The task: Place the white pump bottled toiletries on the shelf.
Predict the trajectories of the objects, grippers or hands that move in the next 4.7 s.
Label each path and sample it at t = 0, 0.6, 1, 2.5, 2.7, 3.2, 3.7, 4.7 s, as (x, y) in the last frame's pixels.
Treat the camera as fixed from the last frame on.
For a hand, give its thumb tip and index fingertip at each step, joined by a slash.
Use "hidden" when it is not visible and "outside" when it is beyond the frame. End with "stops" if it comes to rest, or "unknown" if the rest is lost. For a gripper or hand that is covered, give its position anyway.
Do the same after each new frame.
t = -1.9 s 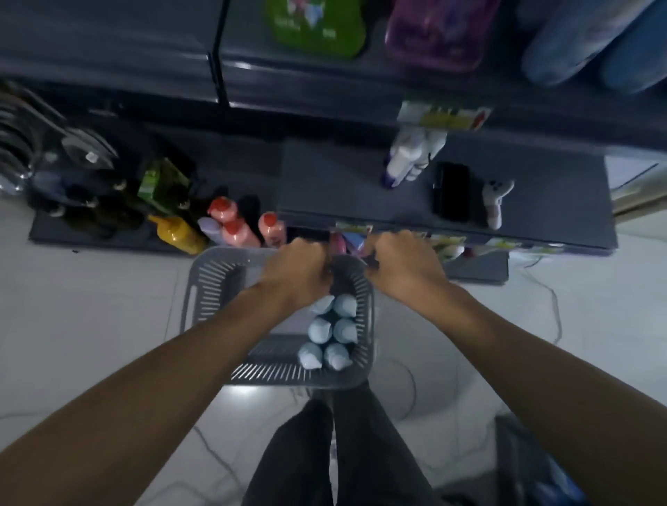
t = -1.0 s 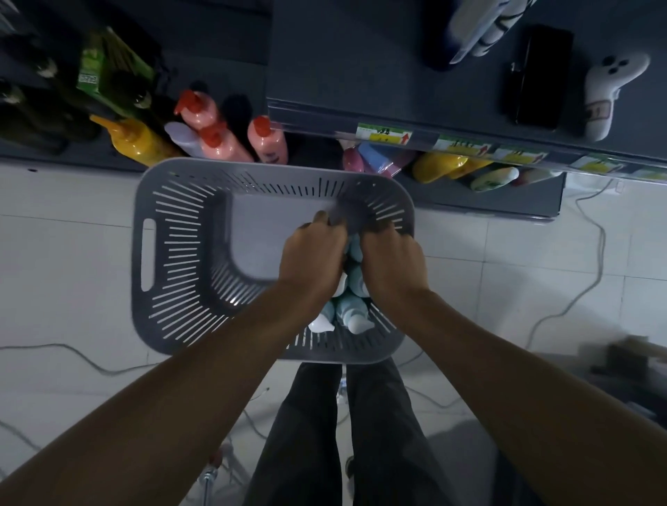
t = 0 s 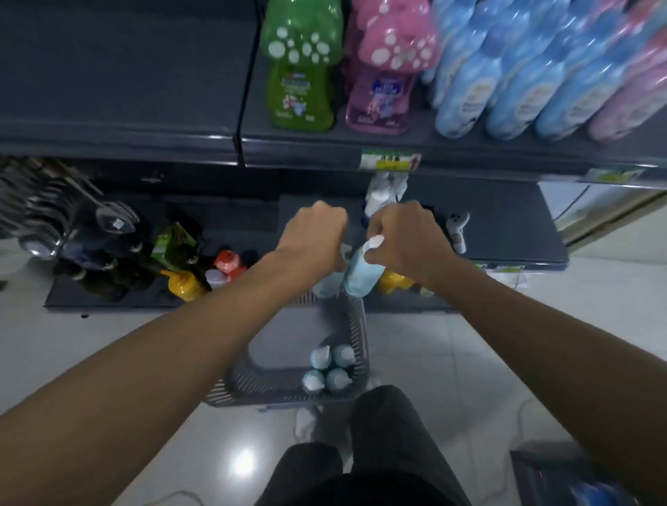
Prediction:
pale blue pump bottle: (329, 282) (423, 201) (507, 191) outside outside outside outside outside
pale blue pump bottle: (364, 269) (510, 213) (638, 197) outside outside outside outside outside
left hand: (336, 258)/(336, 235) (452, 166)/(454, 136) (570, 149)/(577, 108) outside outside outside outside outside
right hand: (374, 252)/(372, 239) (528, 165)/(534, 148) (664, 143)/outside outside outside outside outside outside

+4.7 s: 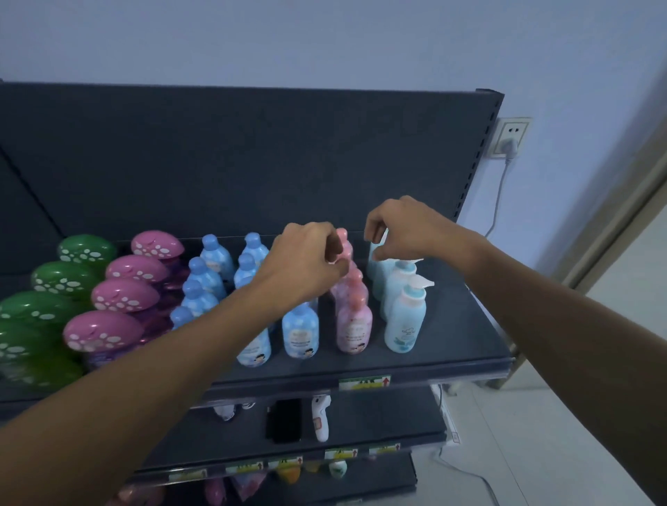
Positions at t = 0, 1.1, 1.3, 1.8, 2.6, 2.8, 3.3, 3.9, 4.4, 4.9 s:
pale blue pump bottle: hidden outside outside hidden hidden hidden outside outside outside (303, 463)
pale blue pump bottle: hidden outside outside outside outside outside outside outside outside (374, 430)
left hand: (346, 261)/(337, 256) outside outside outside outside outside outside outside/(69, 474) (146, 501)/(150, 451) (333, 411)/(329, 385)
right hand: (376, 256)/(370, 243) outside outside outside outside outside outside (112, 505)/(126, 482) (212, 463)/(232, 447) (384, 369)/(401, 369)

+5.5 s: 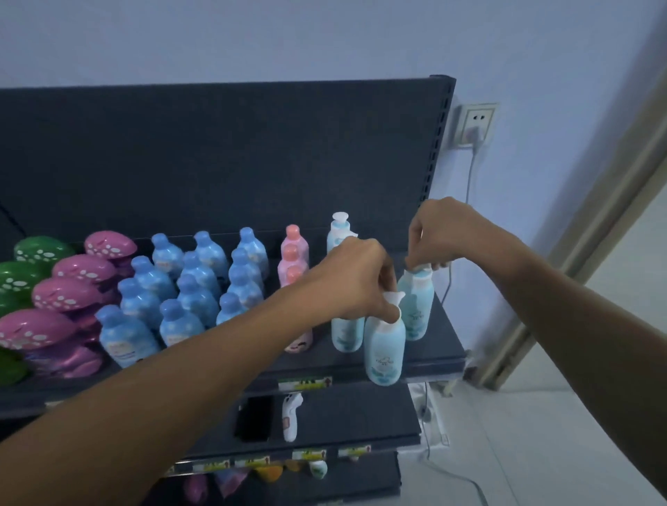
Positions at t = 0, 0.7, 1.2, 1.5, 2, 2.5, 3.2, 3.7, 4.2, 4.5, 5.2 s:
pale blue pump bottle: (385, 346) (394, 263) (387, 261) (387, 261) (387, 259) (372, 254) stops
pale blue pump bottle: (416, 304) (397, 237) (385, 229) (383, 227) (383, 224) (374, 227) stops
left hand: (397, 312)/(388, 292) (402, 238)/(391, 224) (395, 239)/(381, 221) (397, 239)/(383, 221) (396, 237)/(381, 221) (301, 221)/(295, 214) (50, 350)/(47, 342) outside outside outside outside
right hand: (412, 261)/(419, 261) (389, 216)/(393, 212) (386, 212)/(382, 212) (386, 212)/(380, 213) (383, 209)/(379, 212) (325, 202)/(327, 200) (89, 345)/(102, 332) (25, 497)/(40, 477) outside outside outside

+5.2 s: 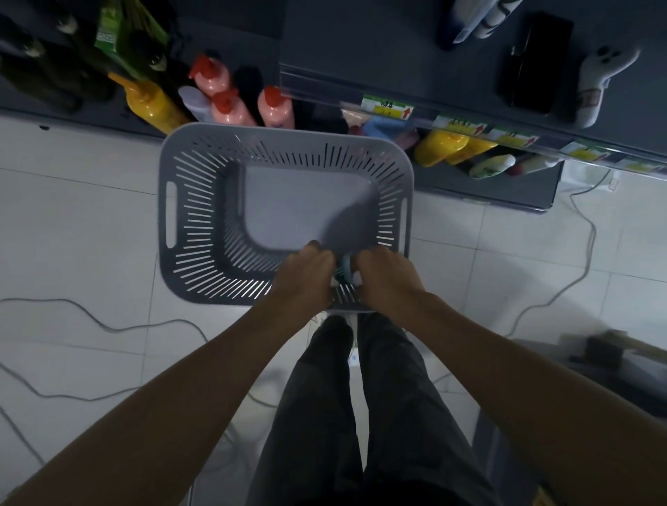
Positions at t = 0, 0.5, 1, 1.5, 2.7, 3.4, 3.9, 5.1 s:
pale blue pump bottle: (348, 271) (370, 233) (471, 169) hidden hidden hidden hidden hidden
left hand: (323, 284)/(326, 264) (316, 248)/(327, 216) (376, 124)/(401, 75) unknown
right hand: (369, 283)/(360, 271) (372, 239)/(369, 212) (527, 128)/(505, 87) unknown

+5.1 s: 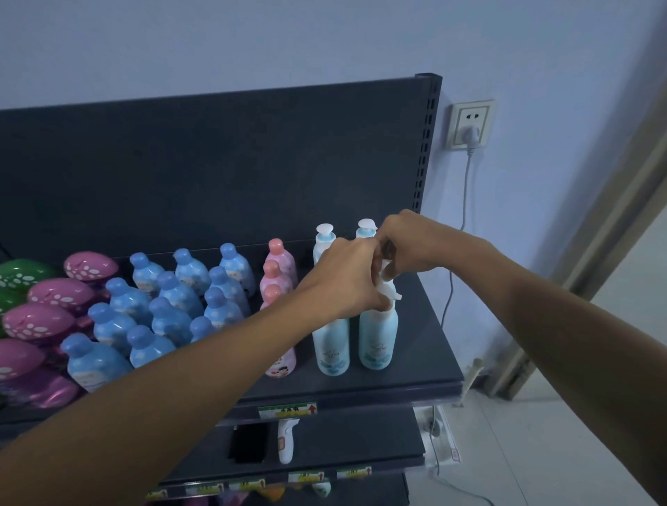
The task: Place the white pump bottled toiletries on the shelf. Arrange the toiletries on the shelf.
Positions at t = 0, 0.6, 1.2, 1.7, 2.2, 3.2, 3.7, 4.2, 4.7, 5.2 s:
pale blue pump bottle: (385, 274) (384, 280) (370, 287) stops
pink mushroom-cap bottle: (26, 372) (26, 372) (26, 372) (26, 372) (26, 372) (49, 367) (62, 374) stops
pink mushroom-cap bottle: (35, 322) (35, 322) (35, 322) (35, 322) (35, 322) (35, 322) (26, 320) (31, 321) (18, 322) (12, 321)
left hand: (392, 303)/(378, 276) (397, 306)/(384, 276) (353, 284)/(342, 267) (108, 304)/(104, 298) outside outside outside outside outside outside/(13, 283)
right hand: (383, 280)/(375, 268) (383, 280)/(373, 272) (360, 271)/(349, 260) (167, 302)/(164, 288) outside outside outside/(4, 296) (20, 323)/(13, 301) (8, 324)/(10, 302) (43, 295)/(33, 279)

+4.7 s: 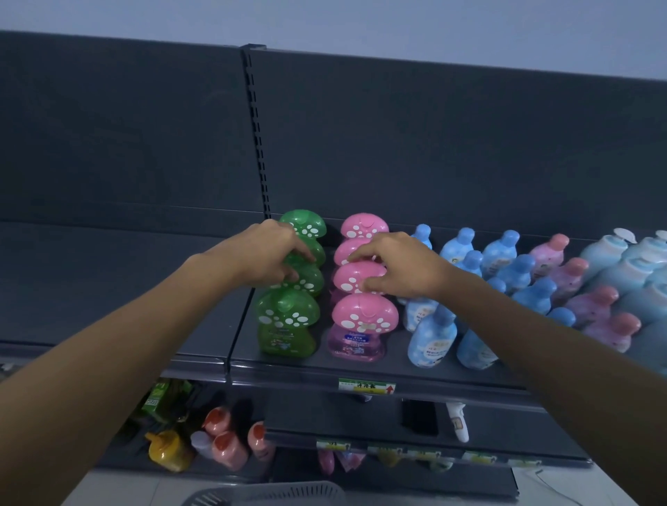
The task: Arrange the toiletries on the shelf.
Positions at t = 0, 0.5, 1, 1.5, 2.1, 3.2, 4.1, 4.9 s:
green mushroom-cap bottle: (302, 223) (302, 223) (302, 223) (308, 223) (311, 224) (322, 224) stops
pink mushroom-cap bottle: (350, 252) (355, 253) (356, 251) (363, 250) stops
pink mushroom-cap bottle: (364, 226) (364, 226) (364, 226) (358, 227) (355, 227) (378, 227) stops
small blue lotion bottle: (476, 352) (476, 352) (476, 352) (476, 352) (476, 352) (486, 341) stops
small blue lotion bottle: (419, 311) (419, 311) (419, 311) (419, 311) (419, 311) hidden hidden (423, 297)
left hand: (297, 278)/(316, 255) (294, 252)/(317, 234) (295, 244)/(320, 228) (299, 221)/(313, 202) (295, 223)/(314, 203) (461, 323)/(459, 301) (452, 316)/(452, 295) (431, 279)/(434, 266)
right hand: (362, 280)/(350, 256) (362, 254)/(344, 235) (363, 250)/(347, 232) (365, 224)/(351, 206) (366, 224)/(348, 204) (502, 325)/(493, 310) (499, 320)/(489, 302) (488, 288)/(477, 279)

